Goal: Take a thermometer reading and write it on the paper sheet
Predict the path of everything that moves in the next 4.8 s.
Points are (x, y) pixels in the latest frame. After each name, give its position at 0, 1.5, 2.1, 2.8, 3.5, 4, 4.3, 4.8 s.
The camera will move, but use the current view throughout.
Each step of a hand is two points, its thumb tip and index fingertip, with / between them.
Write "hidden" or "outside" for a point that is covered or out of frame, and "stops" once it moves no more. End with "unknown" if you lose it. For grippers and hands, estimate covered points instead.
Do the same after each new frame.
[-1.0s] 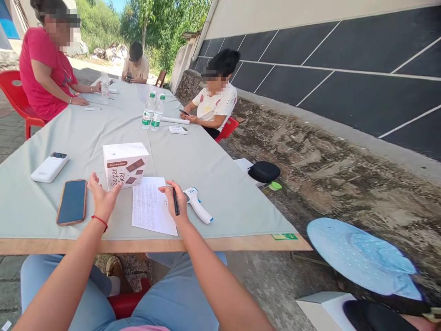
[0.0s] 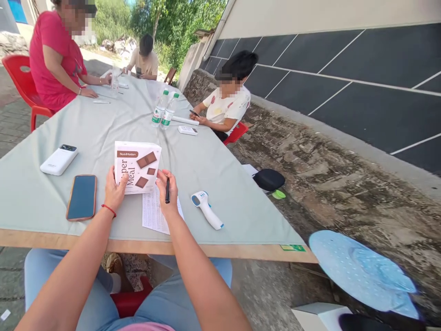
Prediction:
white and blue infrared thermometer: (206, 210) (155, 180) (152, 179) (151, 179) (153, 179) (152, 180) (155, 178) (164, 180)
black pen: (167, 189) (192, 214) stops
left hand: (127, 173)/(121, 165) (132, 179)/(122, 167) (135, 182)/(123, 169) (135, 182)/(123, 169) unknown
right hand: (159, 178)/(161, 171) (147, 183)/(146, 189) (143, 180)/(141, 182) (143, 181)/(141, 184) (143, 182)/(142, 186) (144, 182)/(143, 188) (146, 182)/(145, 188) (154, 182)/(151, 179)

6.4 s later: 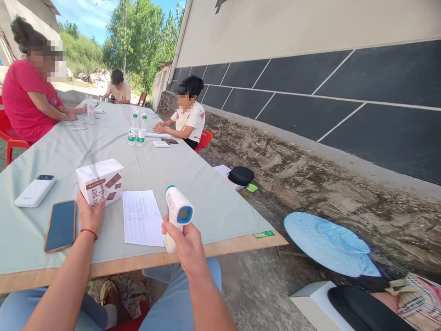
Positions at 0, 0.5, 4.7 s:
white and blue infrared thermometer: (176, 213) (179, 211) (197, 217)
black pen: (171, 224) (171, 224) (168, 215)
right hand: (166, 222)/(162, 219) (170, 217)/(168, 220) (155, 216)/(155, 219)

